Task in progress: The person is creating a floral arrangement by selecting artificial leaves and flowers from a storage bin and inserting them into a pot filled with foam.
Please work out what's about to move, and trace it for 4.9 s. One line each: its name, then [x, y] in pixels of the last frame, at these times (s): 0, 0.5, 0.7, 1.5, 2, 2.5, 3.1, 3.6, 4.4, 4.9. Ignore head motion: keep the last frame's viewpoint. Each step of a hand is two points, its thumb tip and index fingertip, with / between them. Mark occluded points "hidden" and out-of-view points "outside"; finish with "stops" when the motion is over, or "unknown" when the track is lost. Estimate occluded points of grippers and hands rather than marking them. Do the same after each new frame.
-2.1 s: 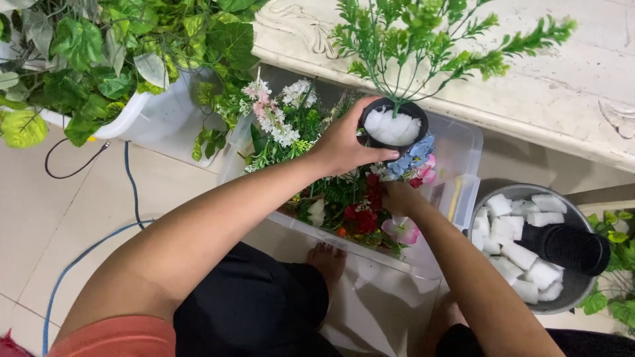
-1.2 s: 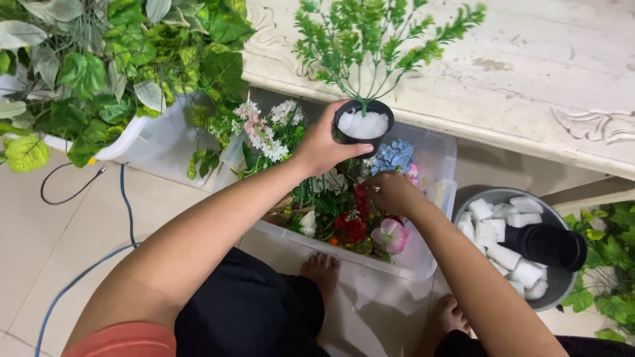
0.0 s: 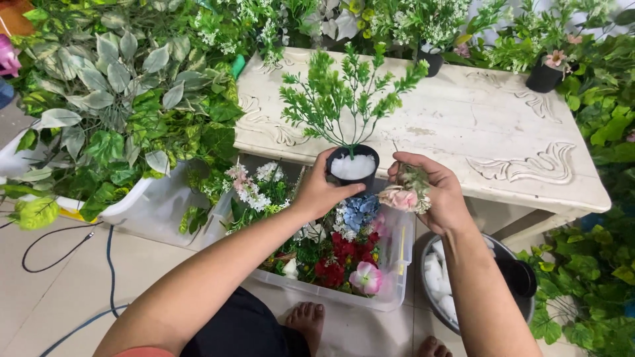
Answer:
black pot with white foam and leafy green stem: [352, 168] [361, 173] [361, 173] [364, 176] [364, 175] [366, 174] [365, 171] [365, 173] [367, 172] [368, 169]
pink and cream rose sprig: [405, 192] [440, 159] [436, 148] [422, 147] [419, 144] [424, 142] [422, 150] [417, 150] [405, 155] [412, 155]
left hand: [364, 186]/[339, 152] [370, 192]/[346, 155] [372, 191]/[346, 154] [374, 194]/[350, 157] [373, 195]/[349, 156] [376, 193]/[351, 154] [378, 188]/[350, 152] [378, 189]/[350, 152] [382, 190]/[353, 152] [386, 185]/[352, 149]
right hand: [402, 183]/[395, 158] [416, 156]/[408, 153] [412, 158]/[403, 155] [406, 162]/[396, 179] [401, 159]/[395, 169] [403, 160]/[399, 169] [402, 164]/[396, 168] [399, 165]/[392, 170] [395, 167]/[399, 154] [403, 162]/[412, 146]

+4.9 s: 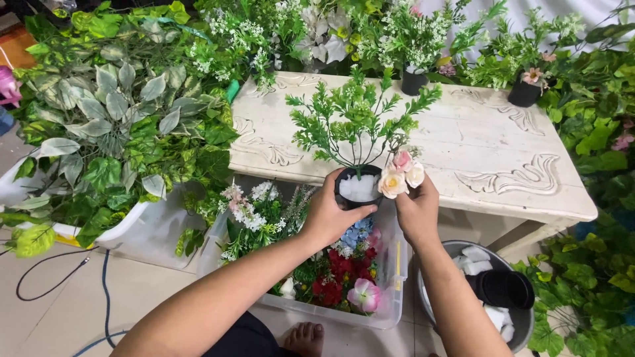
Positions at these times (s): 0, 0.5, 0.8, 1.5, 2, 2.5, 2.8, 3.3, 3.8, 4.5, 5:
black pot with white foam and leafy green stem: [358, 187] [356, 185] [363, 186] [364, 186] [364, 186] [365, 185] [369, 182] [374, 182] [375, 174] [381, 168] [382, 164]
pink and cream rose sprig: [400, 173] [401, 172] [409, 171] [409, 176] [409, 174] [410, 176] [412, 170] [415, 170] [412, 171] [422, 163] [423, 154]
left hand: [375, 202]/[342, 168] [375, 202]/[341, 167] [376, 202]/[343, 166] [381, 204]/[346, 165] [383, 205]/[348, 165] [385, 204]/[350, 165] [390, 200]/[351, 162] [394, 199]/[357, 163] [393, 191]/[355, 157] [395, 182]/[362, 153] [392, 180]/[362, 152]
right hand: [392, 179]/[400, 164] [393, 181]/[398, 168] [400, 181]/[404, 173] [397, 183]/[399, 175] [391, 177]/[395, 180] [390, 174]/[398, 181] [393, 173]/[400, 173] [400, 177]/[404, 173] [402, 186]/[398, 183] [393, 194]/[403, 174] [391, 190]/[404, 169]

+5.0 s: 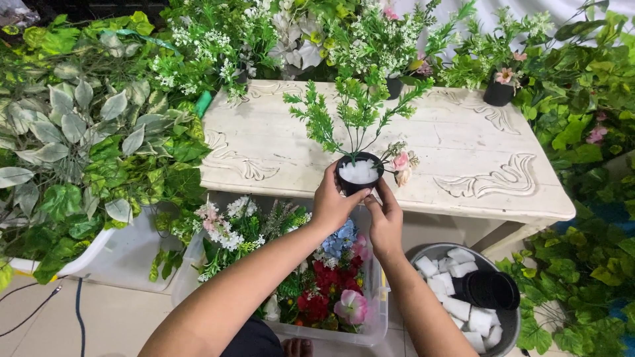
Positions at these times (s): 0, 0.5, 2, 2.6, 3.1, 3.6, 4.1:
black pot with white foam and leafy green stem: [358, 174] [357, 172] [334, 184] [353, 200] [362, 207] [368, 214] [371, 214]
pink and cream rose sprig: [399, 162] [398, 163] [376, 165] [419, 182] [431, 186] [441, 197] [448, 200]
left hand: [369, 192]/[338, 163] [367, 193]/[338, 163] [349, 203]/[317, 171] [374, 220]/[345, 179] [382, 226]/[353, 186] [389, 239]/[362, 189] [391, 240]/[364, 187]
right hand: [369, 200]/[381, 177] [369, 199]/[381, 177] [355, 200]/[361, 185] [371, 177]/[370, 167] [375, 177]/[367, 171] [379, 182]/[371, 169] [384, 180]/[376, 163]

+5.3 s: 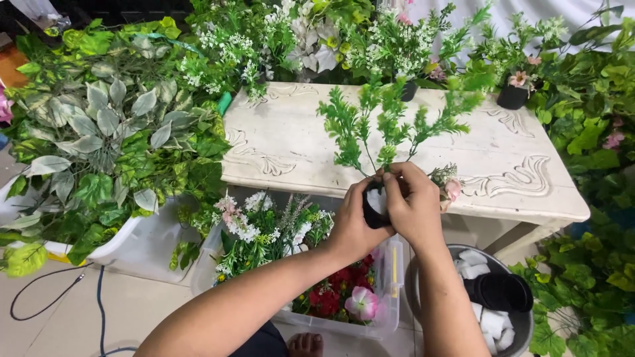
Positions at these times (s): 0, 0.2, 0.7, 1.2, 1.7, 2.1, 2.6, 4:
pink and cream rose sprig: [447, 186] [451, 187] [444, 181] [430, 167] [416, 152] [424, 156] [432, 161] [419, 152]
left hand: [399, 225]/[375, 181] [400, 225]/[374, 185] [405, 224]/[370, 178] [403, 221]/[376, 186] [384, 198]/[368, 190] [386, 215]/[368, 195] [398, 217]/[378, 186] [397, 210]/[378, 179]
right hand: [391, 174]/[383, 173] [393, 174]/[384, 172] [385, 178]/[383, 180] [401, 172]/[424, 150] [361, 185]/[357, 170] [374, 179]/[371, 172] [381, 173]/[379, 165] [367, 182]/[368, 178]

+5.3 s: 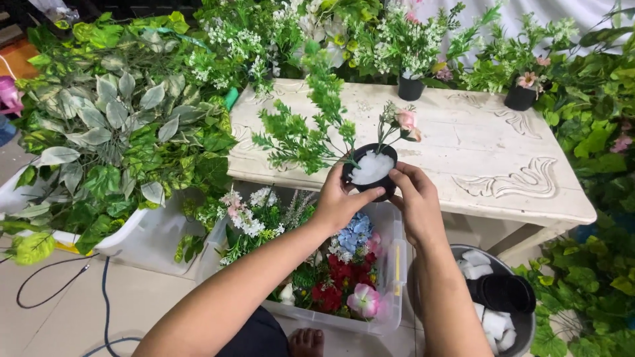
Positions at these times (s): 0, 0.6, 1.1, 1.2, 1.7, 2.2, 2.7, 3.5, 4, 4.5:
black pot with white foam and leafy green stem: [371, 171] [367, 178] [383, 193] [385, 196] [386, 196] [388, 192] [385, 187] [348, 177] [313, 171] [314, 173]
pink and cream rose sprig: [402, 123] [408, 147] [425, 158] [418, 156] [416, 154] [429, 153] [428, 153] [389, 155] [347, 144] [348, 148]
left hand: [382, 197]/[361, 166] [380, 196]/[355, 164] [391, 216]/[377, 177] [394, 220]/[380, 181] [396, 215]/[379, 181] [401, 211]/[375, 177] [401, 208]/[371, 172] [360, 193]/[334, 165] [326, 185]/[299, 161] [321, 188]/[299, 164]
right hand: [390, 169]/[392, 166] [393, 174]/[395, 166] [402, 171]/[406, 175] [400, 173]/[402, 176] [402, 172]/[404, 176] [411, 171]/[412, 176] [409, 169]/[413, 169] [370, 186]/[373, 180] [324, 232]/[324, 229] [314, 264]/[313, 267]

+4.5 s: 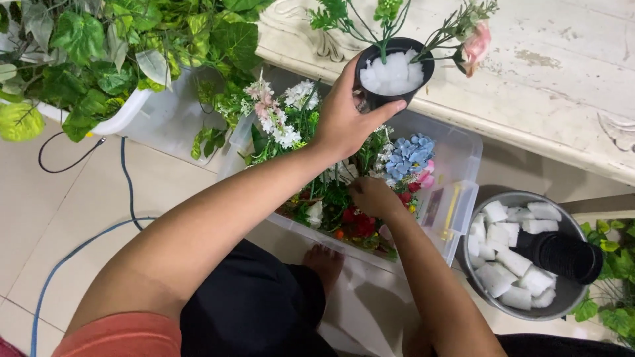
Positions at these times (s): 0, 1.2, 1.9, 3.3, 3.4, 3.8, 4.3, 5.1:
black pot with white foam and leafy green stem: [394, 74] [410, 79] [409, 77] [402, 62] [401, 53] [406, 56] [398, 49] [350, 28]
pink and cream rose sprig: [469, 38] [490, 51] [490, 50] [485, 18] [487, 3] [496, 1] outside outside
thin branched green sprig: hidden hidden hidden [391, 134] [389, 130] [393, 141] [403, 131] [541, 78]
left hand: [401, 103]/[370, 53] [413, 110]/[386, 54] [413, 108]/[385, 54] [412, 95]/[377, 42] [411, 89]/[372, 36] [417, 92]/[375, 35] [416, 86]/[369, 25] [376, 56]/[318, 17]
right hand: [352, 189]/[349, 189] [372, 207]/[377, 183] [363, 209]/[358, 186] [386, 172]/[385, 166] [389, 171]/[387, 167] [434, 189]/[436, 191] [439, 176]/[434, 171] [529, 139]/[535, 126]

